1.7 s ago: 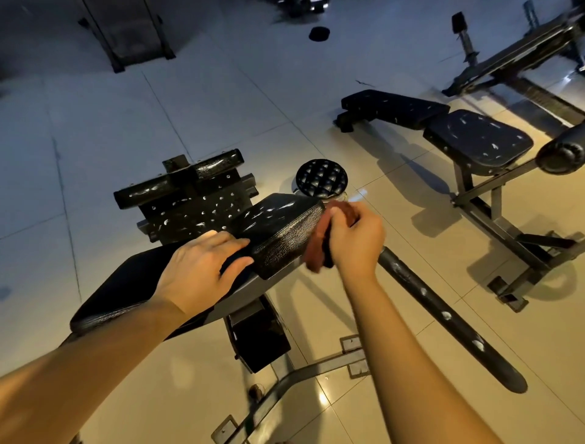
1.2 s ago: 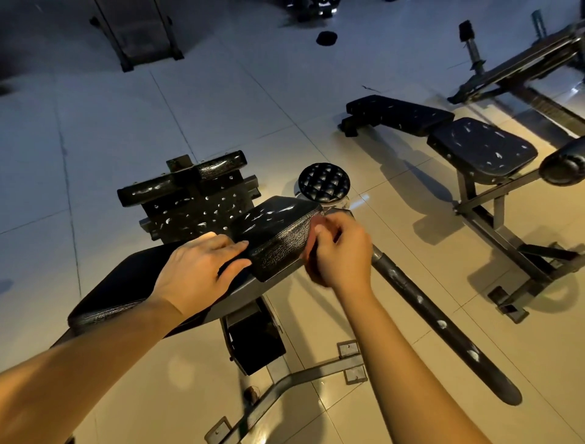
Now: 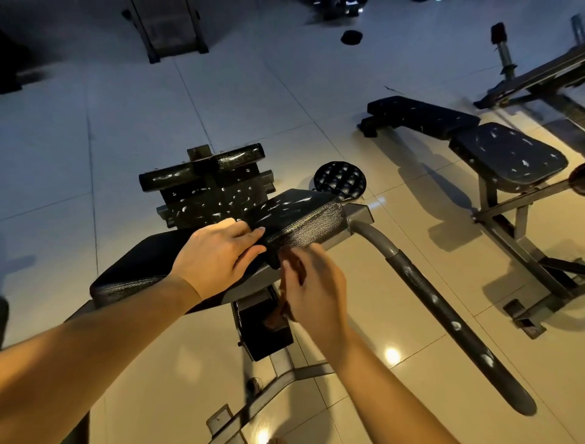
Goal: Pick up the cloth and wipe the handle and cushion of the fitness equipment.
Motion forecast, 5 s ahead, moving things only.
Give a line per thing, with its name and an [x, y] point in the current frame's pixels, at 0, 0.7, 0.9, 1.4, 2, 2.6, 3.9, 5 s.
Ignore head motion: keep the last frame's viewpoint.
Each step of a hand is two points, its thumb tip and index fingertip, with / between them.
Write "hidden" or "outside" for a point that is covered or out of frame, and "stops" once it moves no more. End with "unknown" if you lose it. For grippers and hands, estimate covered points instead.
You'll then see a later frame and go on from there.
reddish-brown cloth: [282, 295] [282, 288] [340, 224] [291, 249] [314, 248] [329, 211] [275, 263] [456, 201]
left hand: [261, 245]/[261, 226] [261, 246]/[261, 232] [261, 245]/[260, 232] [259, 244]/[265, 226] [259, 245]/[266, 229] [259, 245]/[263, 229] [256, 243]/[266, 226] [286, 286]/[267, 250]
right hand: [286, 262]/[287, 256] [287, 258]/[284, 253] [347, 215]/[347, 213] [292, 244]/[290, 243] [322, 224]/[325, 221] [320, 212]/[322, 209] [282, 252]/[286, 251] [459, 191]/[459, 181]

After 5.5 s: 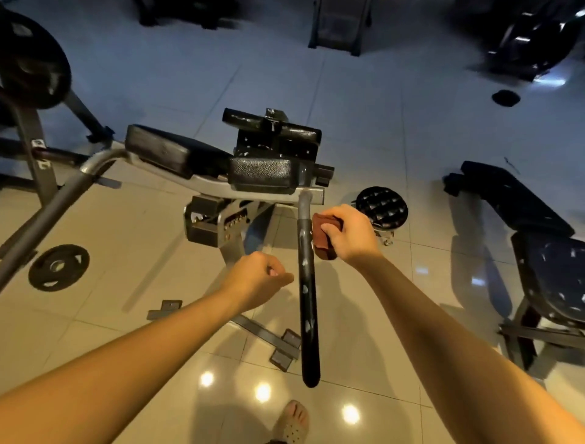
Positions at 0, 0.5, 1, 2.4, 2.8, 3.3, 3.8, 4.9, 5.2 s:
reddish-brown cloth: [322, 234] [318, 317] [321, 323] [324, 338] [325, 291] [327, 362] [325, 324] [324, 298] [321, 276]
left hand: [289, 274]/[276, 290] [309, 357]/[292, 338] [309, 369]/[304, 363] [310, 363]/[313, 371] [305, 362]/[310, 363] [313, 378]/[315, 369] [314, 379]/[304, 343] [311, 375]/[311, 380] [312, 379]/[306, 352]
right hand: [324, 223]/[319, 216] [319, 293]/[311, 292] [313, 304]/[307, 299] [315, 323]/[309, 325] [314, 276]/[305, 276] [314, 348]/[306, 346] [309, 311]/[304, 312] [311, 283]/[302, 279] [313, 260]/[306, 258]

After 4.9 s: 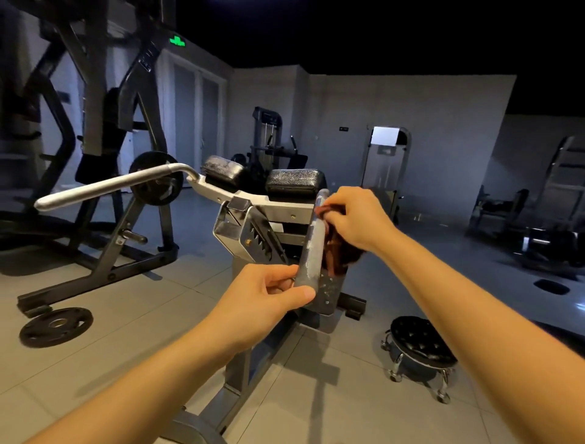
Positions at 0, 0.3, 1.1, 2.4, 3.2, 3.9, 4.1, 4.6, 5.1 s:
reddish-brown cloth: [337, 247] [336, 235] [329, 286] [337, 229] [340, 257] [341, 245] [336, 286] [341, 250] [339, 225]
left hand: [309, 291]/[307, 273] [308, 289]/[306, 260] [310, 288]/[315, 273] [311, 288]/[316, 273] [313, 290]/[318, 275] [315, 294]/[312, 267] [323, 290]/[321, 289] [319, 293]/[321, 294] [321, 291]/[324, 289]
right hand: [324, 209]/[316, 209] [329, 200]/[322, 202] [320, 244]/[308, 241] [325, 194]/[318, 196] [318, 223]/[309, 226] [318, 218]/[308, 219] [311, 255]/[300, 255] [321, 216]/[313, 218] [329, 194]/[323, 193]

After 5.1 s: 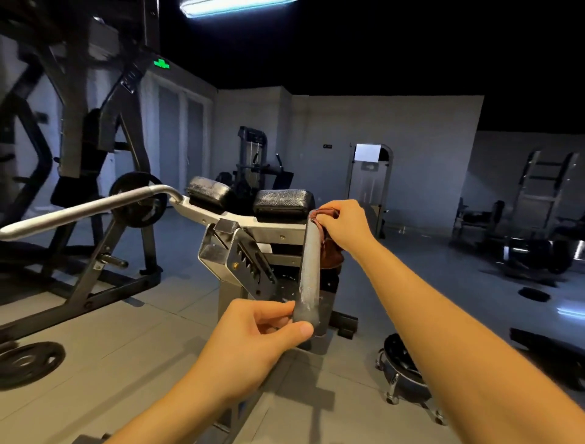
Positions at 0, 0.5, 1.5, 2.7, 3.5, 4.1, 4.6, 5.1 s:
reddish-brown cloth: [329, 245] [324, 302] [325, 253] [326, 262] [325, 243] [326, 270] [327, 332] [325, 326]
left hand: [316, 323]/[320, 324] [309, 322]/[321, 333] [316, 318]/[298, 325] [309, 322]/[299, 320] [309, 321]/[295, 324] [303, 328]/[291, 288] [310, 328]/[302, 275] [308, 327]/[302, 269]
right hand: [318, 214]/[311, 213] [312, 257]/[303, 253] [308, 224]/[301, 227] [295, 234]/[294, 235] [311, 214]/[306, 214] [306, 231]/[301, 232] [303, 289]/[289, 284] [309, 279]/[300, 274]

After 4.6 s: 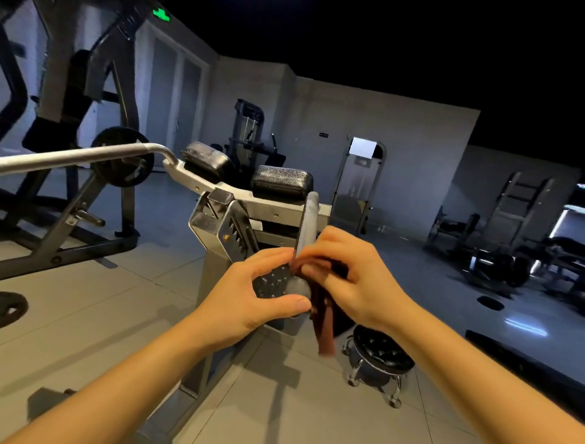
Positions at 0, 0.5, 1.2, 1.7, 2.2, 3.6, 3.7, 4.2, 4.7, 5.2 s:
reddish-brown cloth: [325, 309] [322, 304] [318, 312] [322, 239] [324, 245] [320, 239] [320, 268] [324, 252] [323, 234] [326, 232]
left hand: [310, 304]/[305, 253] [308, 303]/[305, 247] [307, 303]/[304, 248] [306, 302]/[303, 247] [306, 300]/[303, 247] [315, 300]/[304, 250] [313, 302]/[304, 251] [307, 299]/[304, 251] [307, 295]/[293, 264] [307, 293]/[291, 269]
right hand: [306, 266]/[294, 260] [312, 258]/[304, 252] [314, 265]/[304, 257] [315, 205]/[308, 201] [316, 208]/[309, 205] [317, 209]/[310, 205] [314, 234]/[305, 230] [312, 217]/[304, 218] [301, 212]/[296, 215] [303, 209]/[299, 212]

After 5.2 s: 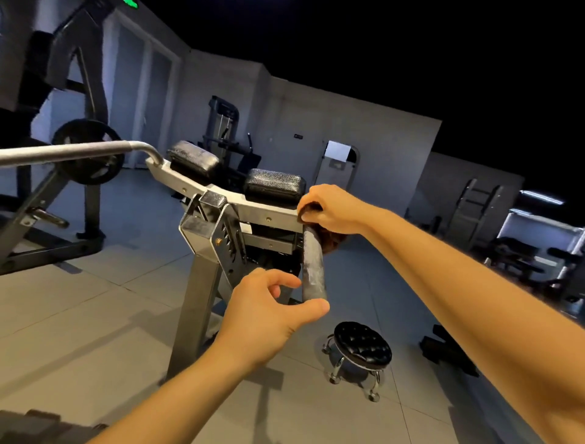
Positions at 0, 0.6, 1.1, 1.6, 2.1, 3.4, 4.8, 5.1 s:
reddish-brown cloth: [327, 237] [320, 225] [287, 257] [336, 242] [353, 293] [350, 271] [301, 237] [296, 292]
left hand: [324, 299]/[302, 276] [338, 308]/[310, 278] [324, 301]/[324, 295] [326, 301]/[318, 302] [338, 303]/[316, 299] [331, 298]/[312, 306] [326, 220]/[330, 215] [318, 275]/[331, 271]
right hand: [305, 215]/[300, 218] [327, 214]/[329, 216] [313, 255]/[312, 255] [342, 213]/[342, 217] [324, 259]/[312, 260] [334, 235]/[334, 239] [307, 284]/[330, 306] [306, 300]/[332, 320]

